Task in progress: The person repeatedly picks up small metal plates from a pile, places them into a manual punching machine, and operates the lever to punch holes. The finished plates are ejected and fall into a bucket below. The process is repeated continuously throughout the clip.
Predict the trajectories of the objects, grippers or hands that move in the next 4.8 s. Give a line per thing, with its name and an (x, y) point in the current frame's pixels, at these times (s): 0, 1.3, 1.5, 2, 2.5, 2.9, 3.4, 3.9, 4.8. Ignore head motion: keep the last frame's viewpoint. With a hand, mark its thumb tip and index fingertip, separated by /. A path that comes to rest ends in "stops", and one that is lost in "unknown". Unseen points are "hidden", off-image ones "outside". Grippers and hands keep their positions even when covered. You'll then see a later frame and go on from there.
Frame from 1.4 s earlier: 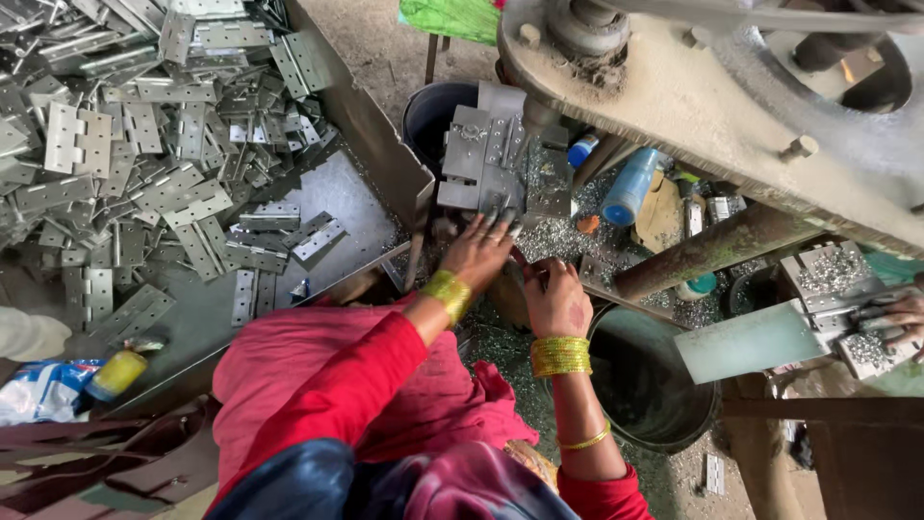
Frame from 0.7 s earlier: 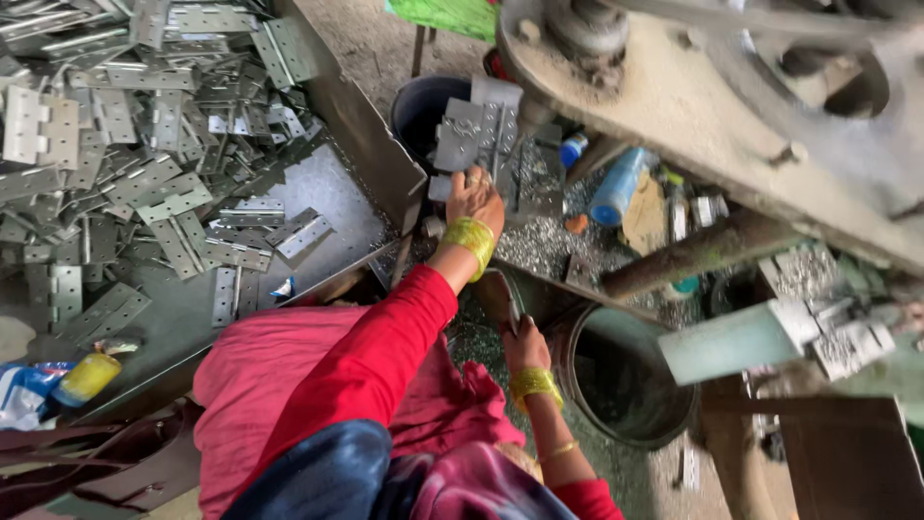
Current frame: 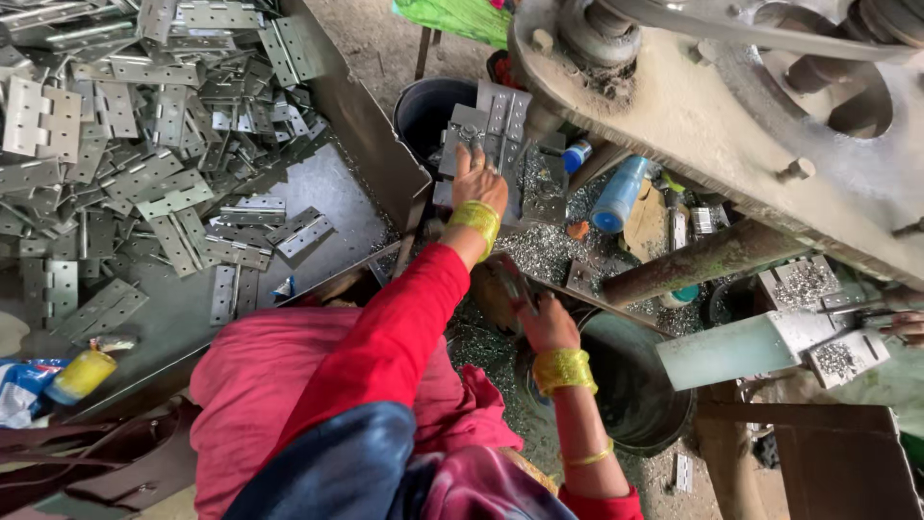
bent metal machine lever: (520, 283) (520, 262) (532, 262) (514, 266) (516, 281) (516, 291) (515, 302) (515, 297) (513, 308)
steel hinge plate: (505, 113) (506, 93) (506, 93) hidden hidden hidden hidden hidden hidden
steel hinge plate: (497, 159) (516, 178) (505, 172) (496, 175) (497, 178) (498, 178) (496, 173) (498, 159) (494, 144)
left hand: (489, 190)/(485, 183) (513, 205)/(532, 189) (518, 200)/(513, 205) (491, 211)/(485, 204) (489, 214)/(485, 207) (489, 216)/(486, 215) (492, 210)/(487, 213) (496, 194)/(491, 195) (496, 183)/(491, 166)
right hand: (519, 310)/(536, 312) (535, 256)/(547, 249) (538, 257)/(548, 251) (517, 283)/(537, 278) (513, 304)/(529, 308) (513, 312)/(527, 311) (502, 322)/(518, 322) (507, 318)/(525, 318) (504, 334)/(518, 337)

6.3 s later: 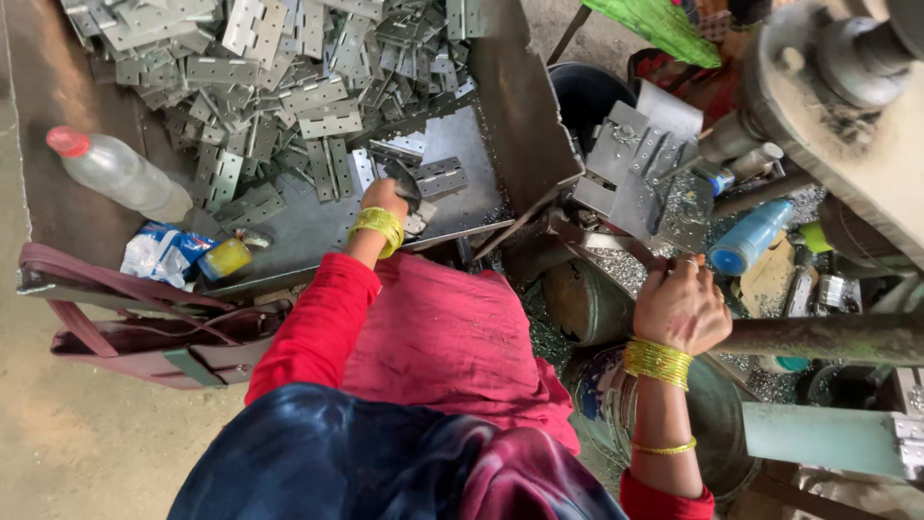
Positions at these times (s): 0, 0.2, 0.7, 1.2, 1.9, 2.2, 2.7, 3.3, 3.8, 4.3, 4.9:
bent metal machine lever: (632, 248) (630, 254) (634, 278) (602, 312) (599, 311) (606, 301) (608, 297) (601, 309) (611, 294) (611, 298) (605, 303)
steel hinge plate: (404, 185) (429, 189) (662, 157) (662, 145) (668, 126) (676, 117) (679, 109) stops
steel hinge plate: hidden hidden (626, 201) (625, 187) (632, 172) (640, 161) stops
left hand: (400, 196)/(402, 190) (430, 196)/(431, 189) (627, 234)/(632, 203) (624, 212)/(615, 184) (620, 208)/(616, 189) (628, 197)/(620, 188) (622, 198)/(622, 176) (623, 194)/(622, 174) (614, 199)/(615, 180) (617, 202)/(616, 184) (618, 205)/(623, 184)
right hand: (664, 262)/(684, 266) (649, 271)/(664, 278) (619, 302)/(652, 284) (584, 328)/(603, 327) (576, 336)/(587, 339) (598, 322)/(611, 323) (599, 320)/(611, 324) (590, 325)/(605, 331) (600, 316)/(621, 319) (602, 318)/(622, 322) (599, 326)/(615, 328)

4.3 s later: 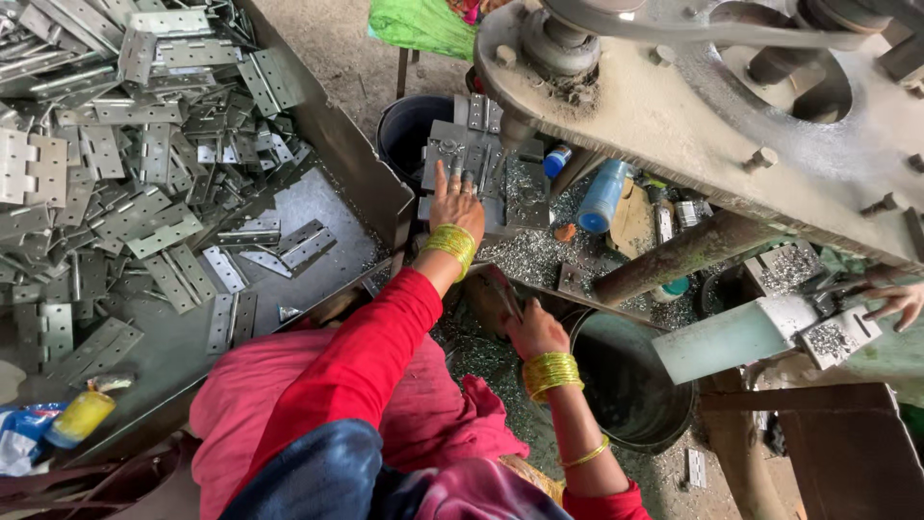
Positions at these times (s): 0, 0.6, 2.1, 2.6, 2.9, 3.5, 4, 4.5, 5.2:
bent metal machine lever: (508, 293) (506, 300) (506, 307) (502, 313) (505, 296) (508, 301) (501, 274) stops
steel hinge plate: (482, 165) (481, 163) (473, 158) (469, 158) (470, 152) (469, 154) (494, 198) (481, 211) (484, 201)
left hand: (475, 208)/(470, 192) (476, 210)/(475, 190) (474, 196)/(470, 181) (469, 188)/(467, 175) (471, 184)/(468, 168) (472, 191)/(471, 164) (492, 211)/(496, 188) (465, 235)/(462, 213) (466, 232)/(465, 218)
right hand: (507, 314)/(527, 311) (507, 323)/(524, 319) (499, 330)/(516, 329) (500, 332)/(517, 327) (503, 320)/(523, 317) (504, 328)/(522, 323) (506, 297)/(521, 289) (498, 294)/(515, 284) (499, 290)/(513, 273)

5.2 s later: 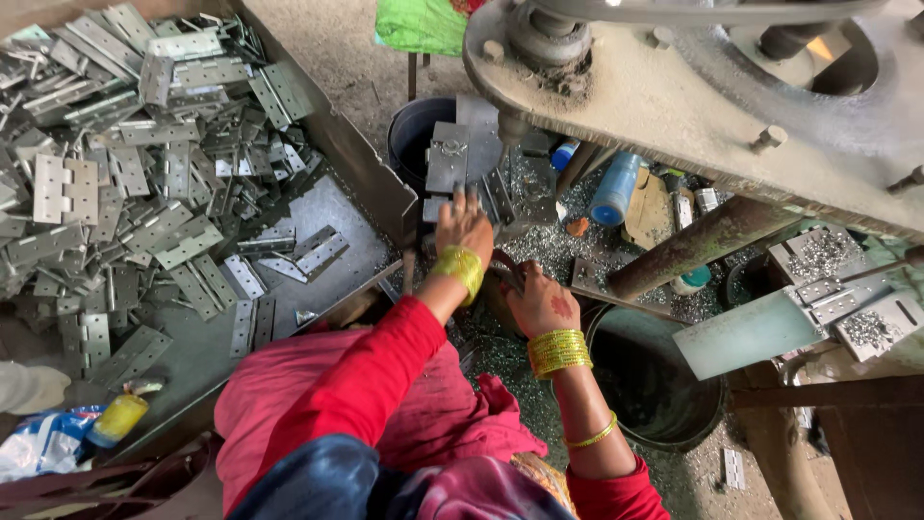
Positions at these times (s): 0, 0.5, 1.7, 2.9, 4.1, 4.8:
bent metal machine lever: (508, 266) (511, 271) (523, 297) (518, 305) stops
steel hinge plate: (494, 199) (492, 200) (486, 193) (475, 166) stops
left hand: (477, 231)/(476, 218) (496, 233)/(490, 216) (484, 222)/(478, 213) (481, 191)/(480, 179) (479, 197)/(480, 178) (481, 202)/(476, 188)
right hand: (510, 288)/(524, 271) (513, 293)/(528, 270) (516, 322)/(531, 321) (512, 332)/(526, 334) stops

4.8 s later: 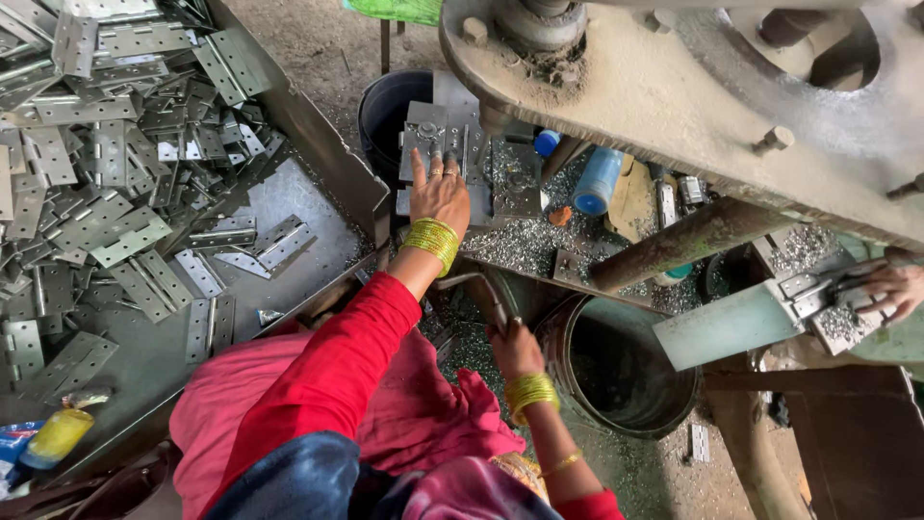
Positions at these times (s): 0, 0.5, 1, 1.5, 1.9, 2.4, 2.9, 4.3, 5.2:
bent metal machine lever: (492, 300) (499, 290) (509, 280) (490, 229) (486, 245) (490, 256) (490, 263) (496, 276) (491, 302)
steel hinge plate: (456, 150) (458, 130) hidden hidden hidden hidden hidden hidden hidden
steel hinge plate: (209, 328) (209, 328) (209, 328) (182, 331) (237, 304) (464, 141) (468, 137) (467, 102) (460, 94)
steel hinge plate: (201, 273) (201, 273) (201, 273) (201, 273) (201, 273) (458, 188) (465, 183) (467, 152) (458, 140)
left hand: (458, 188)/(453, 172) (464, 168)/(457, 155) (430, 228)/(437, 198) (226, 306)/(203, 300) (231, 293)/(235, 291) (457, 205)/(445, 172) (474, 219)/(462, 212) (456, 190)/(456, 178) (459, 185)/(457, 168)
right hand: (490, 325)/(505, 322) (494, 320)/(510, 315) (515, 320)/(525, 316) (530, 225)/(537, 224) (516, 260)/(525, 257) (502, 281)/(514, 276) (488, 296)/(511, 267) (496, 305)/(512, 298) (483, 333)/(499, 330)

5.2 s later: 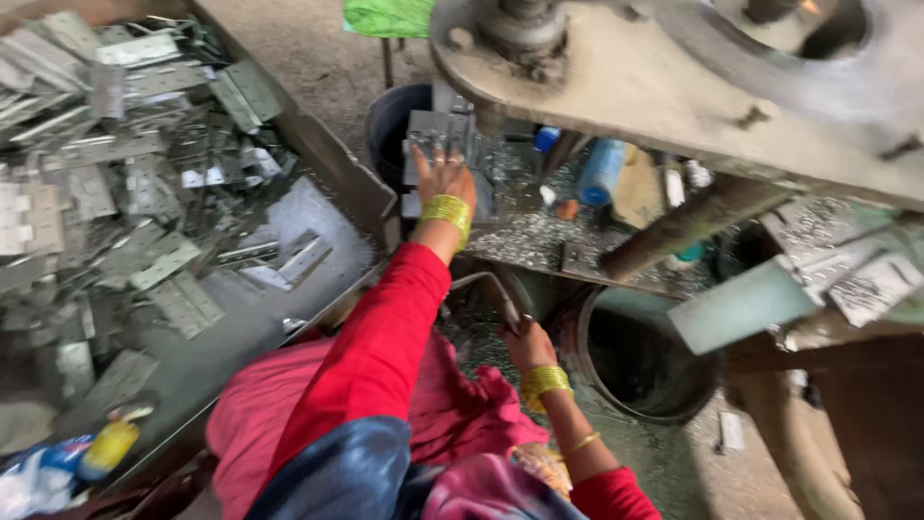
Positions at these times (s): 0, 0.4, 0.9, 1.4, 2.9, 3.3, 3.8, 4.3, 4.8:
bent metal machine lever: (505, 300) (500, 261) (504, 250) (497, 257) (505, 290) (505, 287) (511, 280) stops
steel hinge plate: (459, 144) (470, 186) (469, 171) (467, 189) (466, 181) stops
left hand: (464, 188)/(461, 172) (465, 224)/(460, 206) (495, 194)/(488, 186) (464, 217)/(462, 200) (462, 211)/(460, 197) (462, 212)/(458, 207) (466, 212)/(462, 196) stops
right hand: (500, 331)/(515, 327) (508, 275)/(521, 263) (505, 258)/(517, 247) (502, 265)/(516, 250) (506, 324)/(520, 321) (506, 315)/(522, 309) (510, 306)/(527, 302) (509, 302)/(529, 298) (508, 302)/(524, 294)

